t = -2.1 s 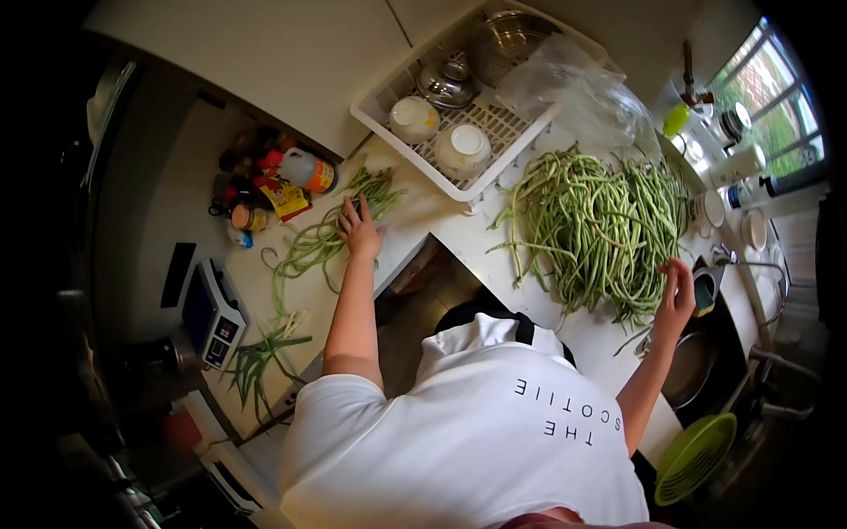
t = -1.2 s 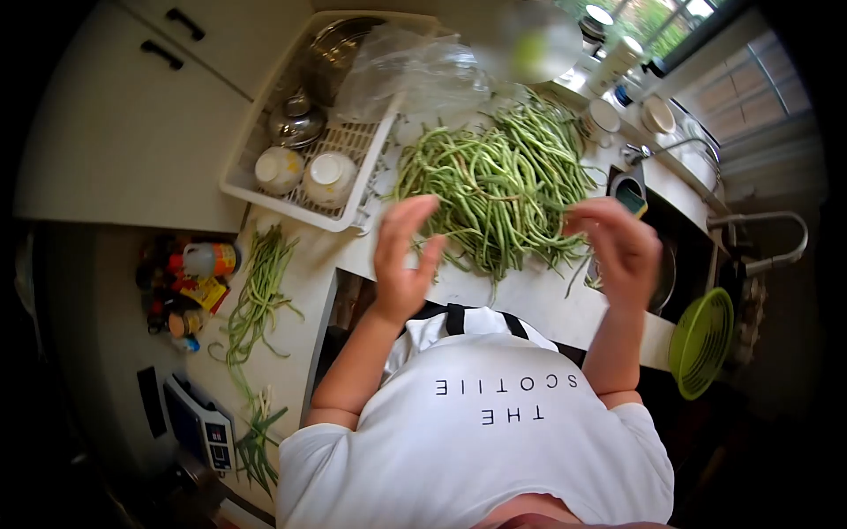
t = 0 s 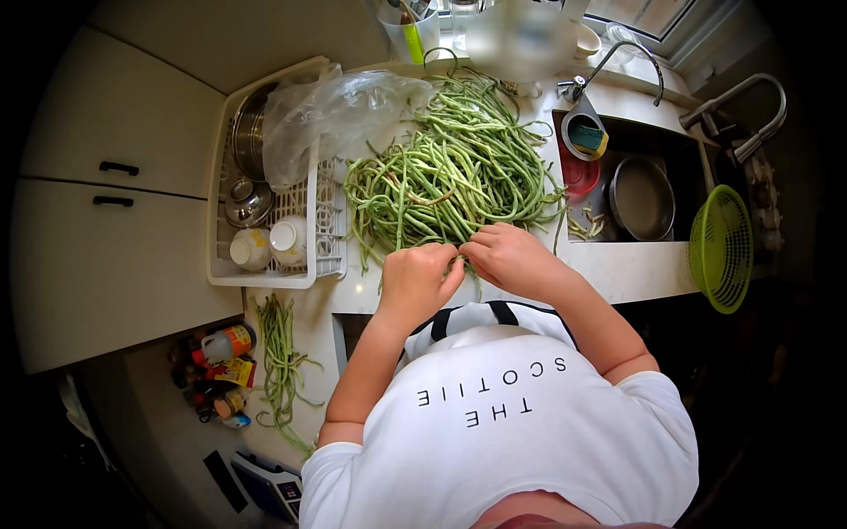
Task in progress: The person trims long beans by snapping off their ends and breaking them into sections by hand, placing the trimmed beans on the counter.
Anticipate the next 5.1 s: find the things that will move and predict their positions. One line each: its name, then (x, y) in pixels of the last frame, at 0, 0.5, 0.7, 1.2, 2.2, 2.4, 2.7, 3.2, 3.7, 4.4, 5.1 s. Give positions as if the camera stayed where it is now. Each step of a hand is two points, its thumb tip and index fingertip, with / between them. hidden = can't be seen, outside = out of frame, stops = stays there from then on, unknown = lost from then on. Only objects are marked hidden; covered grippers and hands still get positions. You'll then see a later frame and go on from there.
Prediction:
green long bean: (458, 257) (438, 244) (433, 243) (351, 246) (324, 274) (329, 298) (329, 301) (320, 304) (280, 320) (294, 289) hidden
left hand: (458, 264)/(452, 259) (432, 243)/(433, 235) (421, 232)/(428, 231) (222, 277)/(234, 270) (155, 343)/(151, 337) (161, 346)/(158, 340) (167, 349)/(164, 343) (171, 346)/(165, 338) (165, 318)/(160, 311) (250, 256)/(269, 251) (513, 239)/(522, 204)
right hand: (477, 266)/(471, 256) (570, 178)/(573, 154) (505, 222)/(497, 169) (400, 245)/(397, 245) (469, 234)/(465, 224) (475, 248)/(472, 245) (479, 256)/(480, 266) (479, 257)/(480, 261) (564, 222)/(563, 212) (482, 245)/(488, 244) (552, 255)/(570, 249)

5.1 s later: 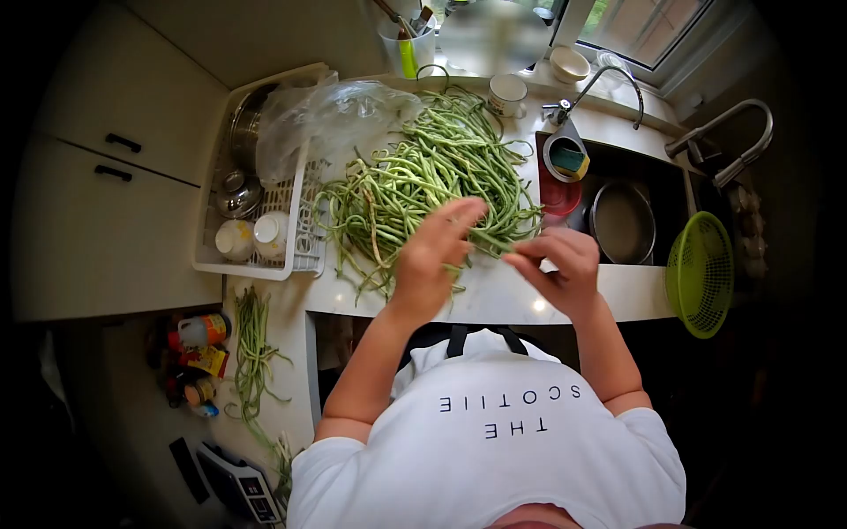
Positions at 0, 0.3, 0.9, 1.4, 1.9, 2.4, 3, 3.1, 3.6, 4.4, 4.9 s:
green long bean: hidden hidden (281, 316) (226, 274) (266, 271) (264, 273) (275, 265) (279, 266) hidden hidden hidden
green long bean: (492, 246) (508, 243) (270, 229) (321, 210) (360, 236) (356, 234) (380, 235) (388, 230) (344, 245) (350, 289) hidden
green long bean: hidden hidden hidden hidden hidden hidden hidden hidden hidden (446, 229) (429, 250)
bunch of long beans: hidden hidden hidden hidden hidden hidden hidden hidden hidden (346, 287) (405, 270)
left hand: (471, 239)/(481, 206) (501, 251)/(499, 245) (100, 361)/(107, 339) (152, 256)/(159, 239) (186, 236)/(195, 233) (197, 239)/(205, 221) (181, 254)/(184, 239) (182, 251)/(185, 240) (189, 246)/(191, 242) (315, 229)/(335, 220) (419, 223)/(430, 243)
right hand: (508, 256)/(526, 252) (505, 241)/(508, 236) (373, 195)/(364, 188) (495, 205)/(479, 196) (543, 221)/(540, 240) (560, 226)/(552, 237) (546, 231)/(543, 228) (547, 228)/(545, 222) (585, 210)/(574, 209) (452, 225)/(455, 216) (441, 268)/(442, 256)

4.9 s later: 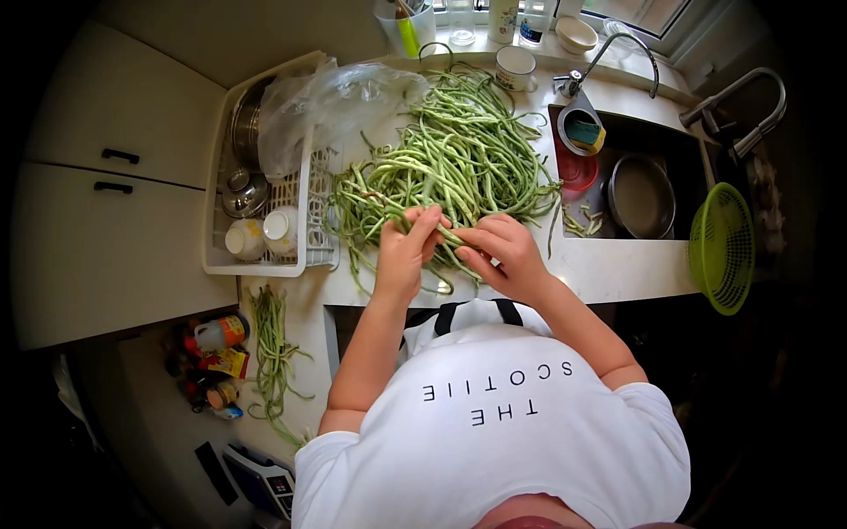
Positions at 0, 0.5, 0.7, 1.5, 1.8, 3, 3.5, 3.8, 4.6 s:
green long bean: (447, 235) (402, 219) (454, 239) (469, 248) (472, 253) hidden hidden hidden hidden
green long bean: hidden hidden hidden hidden (518, 221) (481, 235) (430, 216) (416, 209) (383, 240)
bunch of long beans: (423, 258) (327, 258) (388, 265) (410, 267) (409, 267) (459, 262) (397, 239) (352, 237) (286, 254)
left hand: (436, 207)/(448, 228) (272, 201)/(289, 208) (383, 211)/(389, 231) (412, 224)/(407, 240) (413, 224)/(414, 235) (476, 242)/(486, 238) (344, 194)/(370, 185) (286, 203)/(302, 191) (160, 274)/(155, 273)
right hand: (462, 254)/(463, 241) (534, 215)/(530, 198) (530, 206)/(528, 192) (522, 185)/(505, 184) (520, 223)/(516, 217) (486, 246)/(486, 230) (478, 245)/(466, 230) (501, 219)/(494, 227) (529, 230)/(522, 221)

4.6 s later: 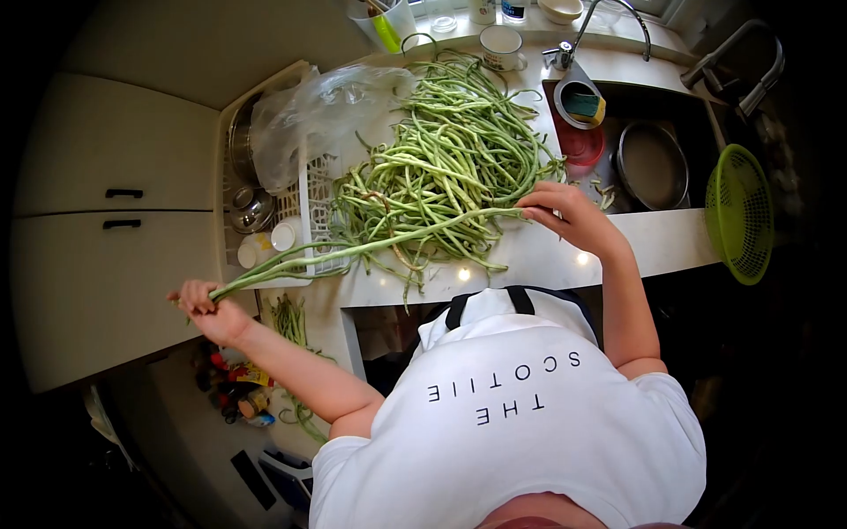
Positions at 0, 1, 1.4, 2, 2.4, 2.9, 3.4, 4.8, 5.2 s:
green long bean: (377, 245) (281, 313) (292, 329) hidden hidden hidden hidden hidden hidden
brownish withered long bean: (381, 202) (381, 202) (381, 202) (407, 197) (455, 221) (465, 195) (411, 194) (423, 208) (346, 194)
bunch of long beans: (291, 266) (285, 288) (281, 307) (376, 288) (407, 240) (446, 251) (408, 229) (390, 236) (371, 227)
left hand: (175, 300)/(169, 301) (176, 333)/(170, 329) (182, 330)/(183, 326) (364, 213)/(390, 211) (378, 150)/(405, 137) (457, 183)/(475, 194) (379, 171)/(398, 157) (352, 189)/(366, 156) (291, 190)/(301, 151)
right hand: (528, 217)/(521, 208) (522, 216)/(517, 215) (416, 288)/(397, 274) (428, 224)/(412, 204) (545, 254)/(527, 228) (537, 242)/(521, 220) (508, 262)/(497, 247) (555, 197)/(557, 213) (606, 174)/(601, 178)

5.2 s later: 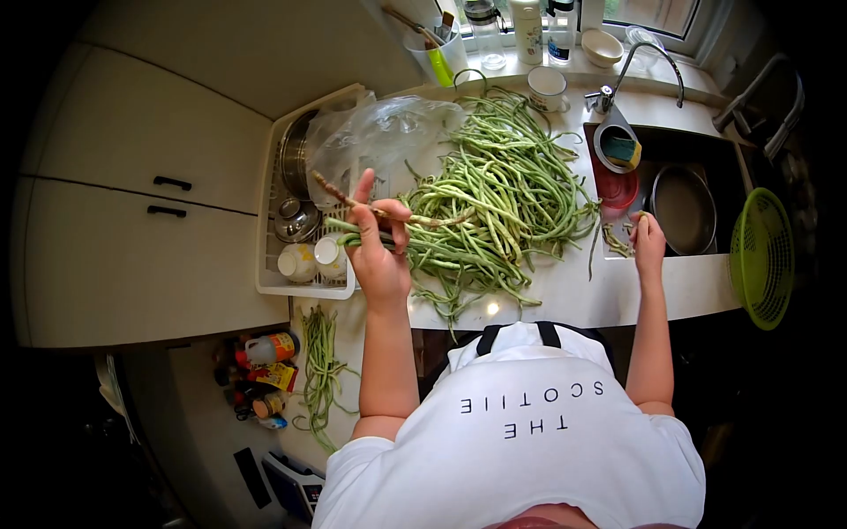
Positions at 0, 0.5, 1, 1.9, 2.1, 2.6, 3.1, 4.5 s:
brownish withered long bean: (397, 218) (486, 228) (500, 224) (515, 269) (494, 248) (493, 249) (463, 229) (473, 243)
bunch of long beans: (421, 251) (494, 270) (485, 275) (508, 281) (490, 276) (486, 278) (441, 264) (452, 261)
left hand: (352, 209)/(362, 174) (496, 219)/(513, 204) (500, 235)/(497, 229) (517, 233)/(523, 233) (488, 228)/(506, 226) (481, 225)/(494, 219) (383, 216)/(396, 204) (398, 218)/(405, 201)
right hand: (638, 218)/(632, 221) (516, 251)/(512, 235) (533, 245)/(536, 245) (566, 223)/(552, 232) (618, 195)/(616, 184) (522, 263)/(508, 259) (540, 256)/(517, 251) (525, 272)/(518, 238)

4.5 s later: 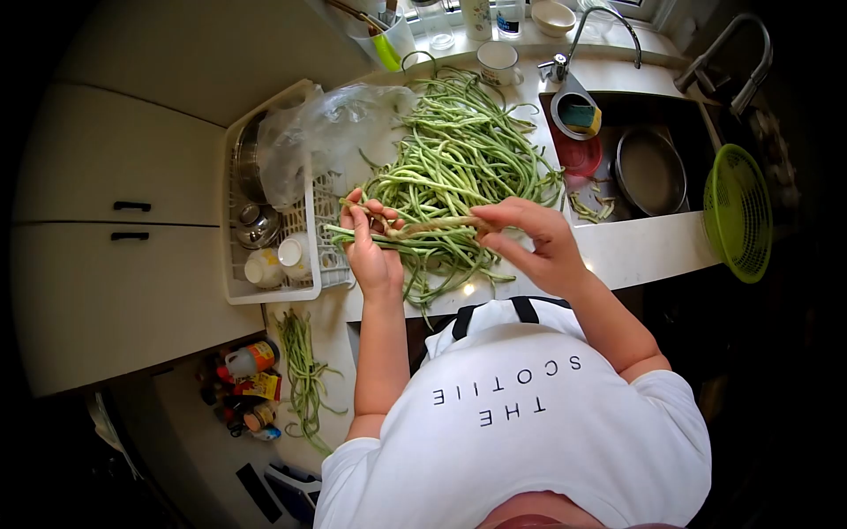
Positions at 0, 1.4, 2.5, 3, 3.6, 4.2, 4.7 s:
brownish withered long bean: (434, 225) (398, 234) (282, 321) hidden hidden hidden hidden
bunch of long beans: (413, 246) (364, 253) (261, 334) (229, 468) (291, 394) (303, 377) (303, 377)
left hand: (351, 208)/(358, 190) (314, 229)/(315, 210) (171, 346)/(179, 343) (193, 466)/(201, 462) (298, 330)/(284, 333) (354, 303)/(349, 298) (441, 246)/(443, 242)
right hand: (486, 248)/(474, 213) (507, 255)/(498, 244) (478, 261)/(477, 276) (417, 278)/(425, 283) (432, 285)/(437, 290) (497, 275)/(474, 271) (520, 273)/(506, 274)

